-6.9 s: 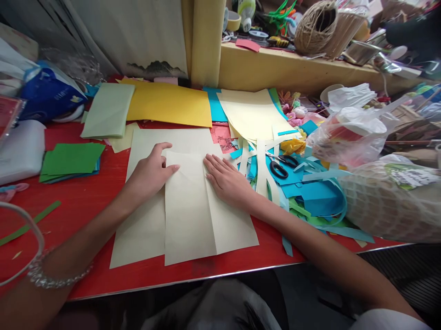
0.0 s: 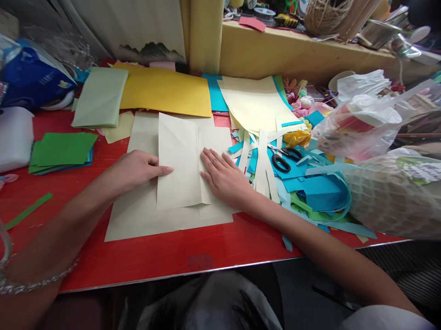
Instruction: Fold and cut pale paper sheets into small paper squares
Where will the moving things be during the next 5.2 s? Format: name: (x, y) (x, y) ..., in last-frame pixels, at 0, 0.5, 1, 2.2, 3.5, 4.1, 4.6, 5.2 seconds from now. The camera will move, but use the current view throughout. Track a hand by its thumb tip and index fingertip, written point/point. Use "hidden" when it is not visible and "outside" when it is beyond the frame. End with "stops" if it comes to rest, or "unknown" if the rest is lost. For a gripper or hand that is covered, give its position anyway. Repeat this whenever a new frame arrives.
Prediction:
creased pale green paper sheet: (191, 165) (190, 166) (188, 161) (182, 164) (168, 162) (202, 167) (207, 174) (217, 178)
right hand: (201, 173)/(200, 154) (202, 173)/(200, 154) (206, 173)/(202, 154) (193, 198)/(199, 162) (191, 209)/(199, 162) (232, 140)/(225, 137) (219, 163)/(224, 143) (216, 170)/(222, 143)

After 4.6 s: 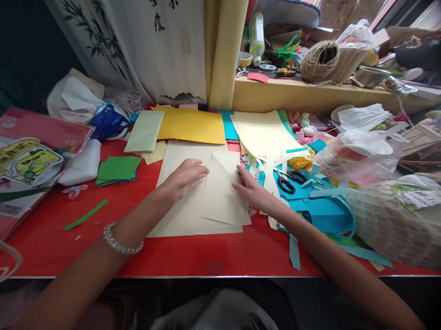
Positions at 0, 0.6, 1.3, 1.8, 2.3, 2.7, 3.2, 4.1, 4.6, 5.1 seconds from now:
creased pale green paper sheet: (222, 191) (230, 194) (200, 160) hidden hidden hidden hidden hidden hidden hidden
stack of pale green half sheets: (145, 131) (145, 131) (145, 131) (141, 116) (136, 98) (234, 161) (206, 175) (201, 183) (199, 185) (198, 185)
left hand: (214, 169)/(209, 163) (230, 172)/(223, 166) (202, 148)/(197, 144) unknown
right hand: (232, 182)/(236, 166) (229, 187)/(235, 166) (230, 188)/(240, 156) (226, 195)/(224, 167) (224, 191)/(226, 163) (242, 174)/(238, 152) (244, 180)/(233, 168) (244, 174)/(240, 165) (242, 179)/(238, 164) (237, 182)/(230, 174)

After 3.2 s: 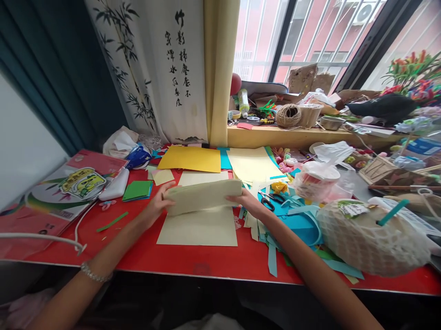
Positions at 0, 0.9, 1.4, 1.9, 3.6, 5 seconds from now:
stack of pale green half sheets: (204, 196) (199, 201) (197, 203) (196, 203) (312, 259) (190, 238)
large pale green paper sheet: (198, 223) (198, 223) (198, 223) (198, 223) (191, 229) (234, 200)
left hand: (177, 198)/(177, 184) (172, 196)/(175, 182) (168, 201)/(166, 177) (169, 199)/(174, 184) (202, 199)/(197, 200) (189, 234)/(211, 216)
right hand: (227, 197)/(221, 189) (227, 193)/(226, 186) (225, 196)/(224, 185) (222, 198)/(218, 193) (334, 288)/(355, 275) (249, 238)/(243, 222)

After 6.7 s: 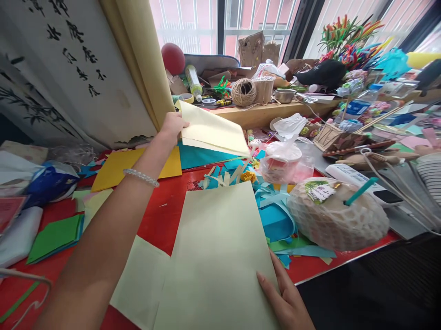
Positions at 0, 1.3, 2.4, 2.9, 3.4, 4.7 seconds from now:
large pale green paper sheet: (217, 261) outside hidden hidden (112, 189) (112, 189)
pale yellow paper sheets: hidden (218, 272) hidden hidden hidden (93, 162)

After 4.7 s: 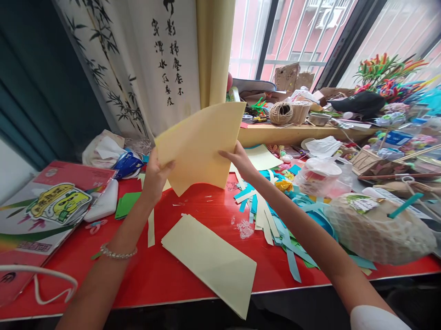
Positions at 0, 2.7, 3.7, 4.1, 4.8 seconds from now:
pale yellow paper sheets: (198, 148) (180, 146) (202, 161) (198, 157) (262, 147)
left hand: (179, 160)/(167, 140) (148, 146)/(147, 143) (176, 173)/(173, 163) (171, 168)/(168, 160) (142, 171)/(145, 168)
right hand: (221, 151)/(221, 140) (215, 169)/(215, 170) (236, 164)/(233, 158) (230, 165)/(226, 164) (275, 164)/(277, 154)

